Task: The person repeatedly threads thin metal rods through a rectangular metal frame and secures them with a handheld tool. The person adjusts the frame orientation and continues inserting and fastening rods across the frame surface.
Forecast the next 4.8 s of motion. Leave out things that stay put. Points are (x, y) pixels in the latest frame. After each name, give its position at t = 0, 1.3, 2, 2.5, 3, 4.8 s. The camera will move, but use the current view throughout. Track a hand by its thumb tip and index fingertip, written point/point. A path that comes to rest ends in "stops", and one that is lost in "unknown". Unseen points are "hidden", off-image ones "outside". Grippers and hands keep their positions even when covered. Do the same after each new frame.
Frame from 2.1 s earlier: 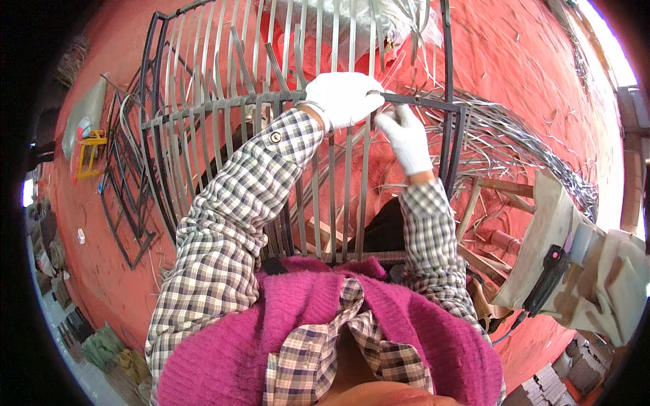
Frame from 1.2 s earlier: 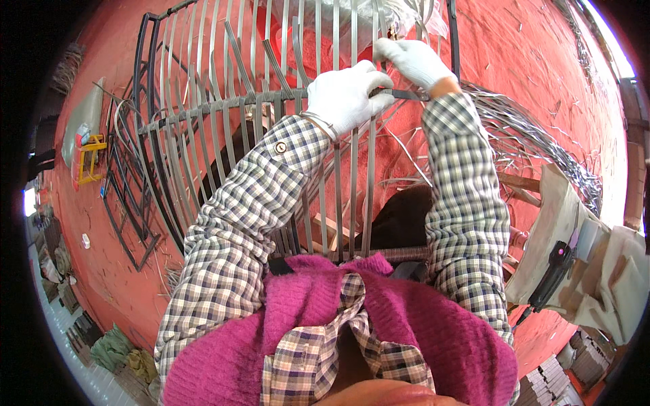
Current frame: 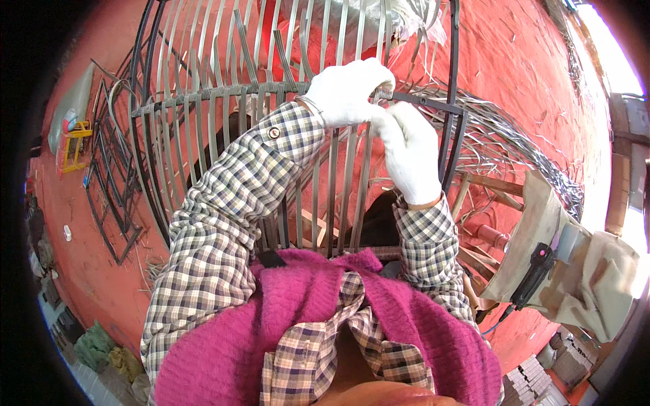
black metal frame with woven strips: (289, 101) (264, 104) (274, 102) (272, 102) (277, 87) (262, 59)
black pneumatic staple gun: (533, 274) (532, 274) (395, 135) (391, 138) (550, 248) (566, 305)
thin gray weaving strip: (368, 137) (349, 129) (364, 128) (360, 130) (350, 131) (395, 229)
left hand: (381, 105)/(384, 86) (379, 71)/(364, 69) (390, 78)/(384, 77) (389, 72)/(378, 75) (380, 77)/(355, 80) unknown
right hand: (372, 120)/(370, 120) (533, 271)/(530, 274) (438, 149)/(440, 162) (427, 140)/(427, 142) (537, 237)/(543, 234) unknown

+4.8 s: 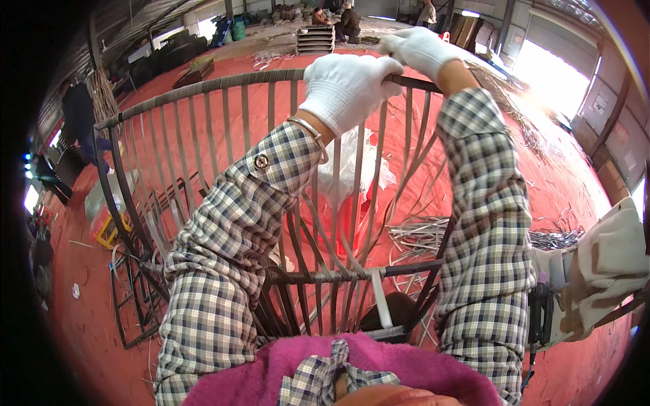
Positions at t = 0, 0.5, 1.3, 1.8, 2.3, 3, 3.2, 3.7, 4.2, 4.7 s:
black metal frame with woven strips: (289, 218) (290, 218) (284, 216) (289, 214) (281, 216) (293, 216) (294, 218) (302, 224) (309, 229) (296, 215)
thin gray weaving strip: (391, 56) (415, 49) (388, 105) (414, 94) (429, 76) (407, 105) (404, 105) (436, 98) (426, 55) (461, 171)
left hand: (397, 91)/(393, 68) (388, 82)/(384, 70) (381, 85)/(377, 71) (390, 89)/(391, 67) (385, 86)/(376, 70) (405, 93)/(391, 81) (403, 94)/(393, 82) (403, 88)/(398, 74) (425, 87)/(417, 76) (377, 87)/(371, 78)
right hand: (407, 43)/(393, 37) (437, 142)/(431, 116) (387, 112)/(376, 115) (430, 60)/(408, 71) (537, 138)/(537, 118) (418, 128)/(417, 109) (404, 115)/(404, 115) (454, 68)/(428, 77) (439, 48)/(438, 64) (558, 360)/(549, 365)

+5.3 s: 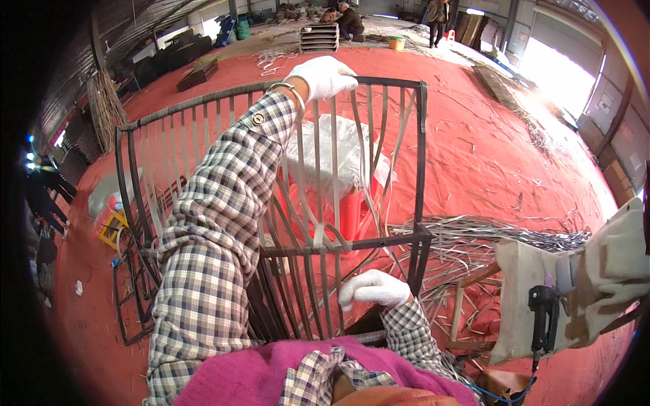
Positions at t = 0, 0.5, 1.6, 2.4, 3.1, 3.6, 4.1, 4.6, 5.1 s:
black metal frame with woven strips: (279, 213) (282, 223) (285, 243) (295, 294) (281, 268) (272, 248) (278, 255) (277, 262) (274, 264)
thin gray weaving strip: (357, 152) (365, 120) (358, 320) (355, 304) (351, 313) (353, 293) (342, 275) stops
left hand: (356, 85)/(354, 81) (362, 90)/(359, 88) (354, 304)/(352, 297) (355, 372)/(364, 350) (357, 375)/(353, 370) (344, 259)/(343, 260) (339, 222)/(325, 227) (341, 220)/(334, 223) (335, 217)/(331, 208)
right hand: (356, 281)/(350, 290) (362, 129)/(374, 115) (358, 335)/(351, 335) (358, 367)/(354, 377) (364, 380)/(357, 384) (373, 355)/(374, 349) (369, 335)/(367, 327) (347, 245)/(345, 229) (341, 242)/(334, 237)

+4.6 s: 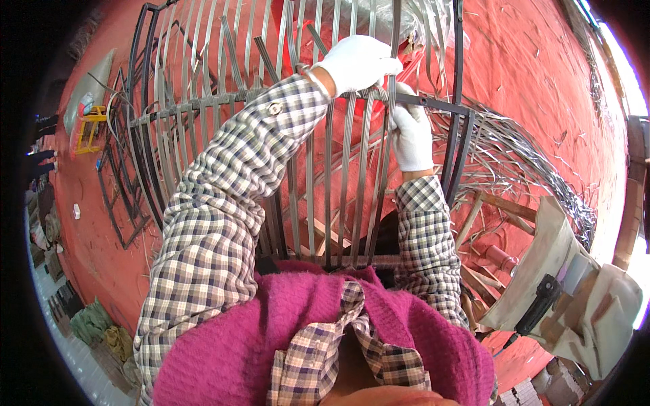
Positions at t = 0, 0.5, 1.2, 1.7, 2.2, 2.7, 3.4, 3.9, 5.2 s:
black metal frame with woven strips: (300, 112) (295, 113) (298, 108) (294, 107) (302, 103) (303, 105) (303, 107) (303, 103) (295, 99)
thin gray weaving strip: (389, 137) (385, 137) (385, 135) (408, 93) (394, 117) (411, 125) (407, 77) (391, 124) (383, 131)
left hand: (395, 73)/(383, 74) (387, 68)/(383, 55) (392, 102)/(388, 94) (403, 103)/(396, 86) (404, 101)/(396, 97) (403, 101)/(393, 96) (406, 108)/(405, 90) (404, 101)/(397, 95) (393, 79)/(391, 75)
right hand: (395, 105)/(395, 84) (387, 99)/(380, 91) (419, 108)/(405, 135) (393, 41)/(392, 51) (394, 111)/(397, 110) (411, 146)/(401, 144) (406, 49)/(401, 55) (396, 116)/(396, 113) (541, 224)/(545, 219)

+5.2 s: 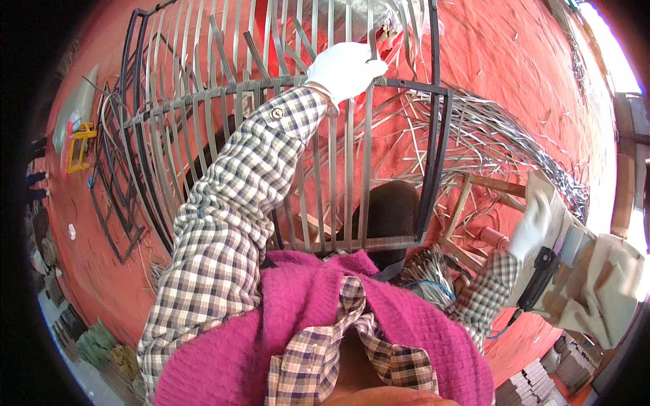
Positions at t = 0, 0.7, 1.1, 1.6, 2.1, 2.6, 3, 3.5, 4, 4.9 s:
black metal frame with woven strips: (279, 96) (271, 98) (274, 101) (272, 105) (271, 106) (270, 108) (270, 109) (296, 101) (304, 89) (326, 76)
black pneumatic staple gun: (537, 278) (549, 262) (490, 169) (432, 117) (433, 115) (438, 118) (437, 118) (539, 206) (538, 254) (542, 257)
thin gray weaving strip: (369, 122) (367, 121) (369, 124) (374, 129) (374, 130) (376, 131) (377, 131) (371, 140) (373, 147) (415, 213)
left hand: (375, 70)/(373, 66) (379, 61)/(367, 63) (381, 63)/(370, 69) (387, 69)/(379, 73) (388, 68)/(379, 73) (389, 68)/(381, 74) (387, 72)/(381, 74) (400, 88)/(371, 86) (401, 95)/(374, 89) unknown
right hand: (532, 201)/(536, 196) (535, 266)/(540, 260) (480, 192)/(483, 187) (433, 140)/(436, 141) (435, 137)/(437, 144) (435, 140)/(436, 145) (430, 140)/(430, 139) (523, 206)/(526, 201) (533, 254)/(548, 252) (522, 129)/(529, 114)

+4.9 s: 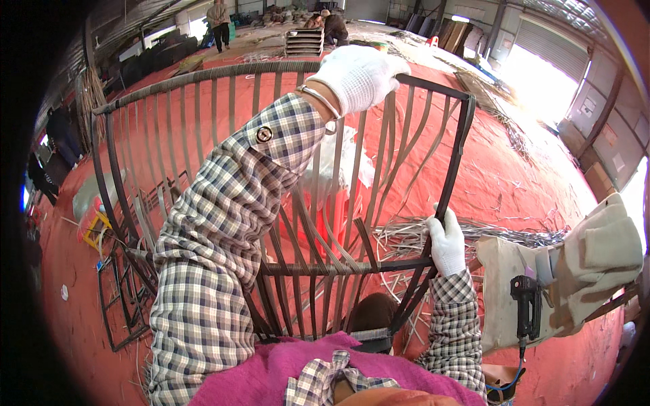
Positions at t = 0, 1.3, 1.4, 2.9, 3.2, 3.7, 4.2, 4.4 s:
black metal frame with woven strips: (289, 218) (286, 220) (285, 220) (283, 218) (282, 220) (276, 226) stops
thin gray weaving strip: (387, 132) (402, 141) (399, 129) (475, 133) (559, 280) (419, 290) (346, 244) (481, 124)
left hand: (394, 85)/(398, 71) (399, 89)/(388, 81) (399, 89)/(389, 81) (410, 91)/(409, 77) (396, 89)/(388, 74) (390, 84)/(387, 73) (367, 86)/(360, 80) (390, 93)/(391, 75)
right hand: (436, 216)/(439, 202) (435, 125)/(429, 106) (409, 124)/(405, 106) (581, 292)/(571, 304) (616, 311)/(612, 303) (560, 313)/(557, 301) (609, 282)/(611, 273) (617, 292)/(620, 283)

